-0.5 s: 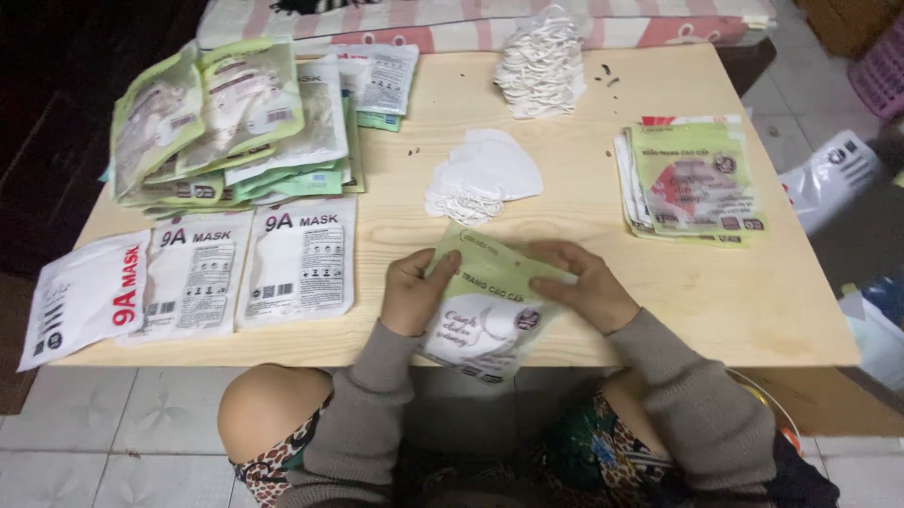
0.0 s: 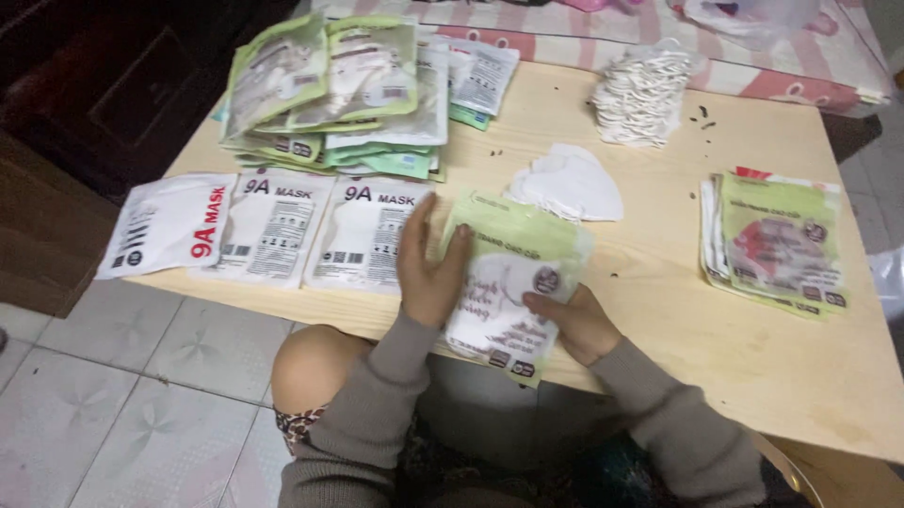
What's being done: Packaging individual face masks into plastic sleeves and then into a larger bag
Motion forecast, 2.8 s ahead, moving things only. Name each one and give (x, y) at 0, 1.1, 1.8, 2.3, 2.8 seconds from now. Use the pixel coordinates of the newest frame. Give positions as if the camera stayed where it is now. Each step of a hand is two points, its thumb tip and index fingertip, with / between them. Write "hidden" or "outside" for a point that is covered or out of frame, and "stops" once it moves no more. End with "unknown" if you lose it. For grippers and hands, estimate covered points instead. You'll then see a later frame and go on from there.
green packet of face masks: (508, 289) (258, 230) (264, 219) stops
white folded face mask: (579, 186) (579, 186) (579, 186) (578, 181) (548, 218)
left hand: (470, 233)/(447, 205) (406, 281)/(408, 271) (477, 254)/(480, 239) (505, 215)/(510, 204) (484, 179)/(496, 173)
right hand: (514, 298)/(519, 282) (272, 217)/(306, 212) (594, 192)/(618, 177) (594, 194)/(626, 165) (587, 197)/(595, 183)

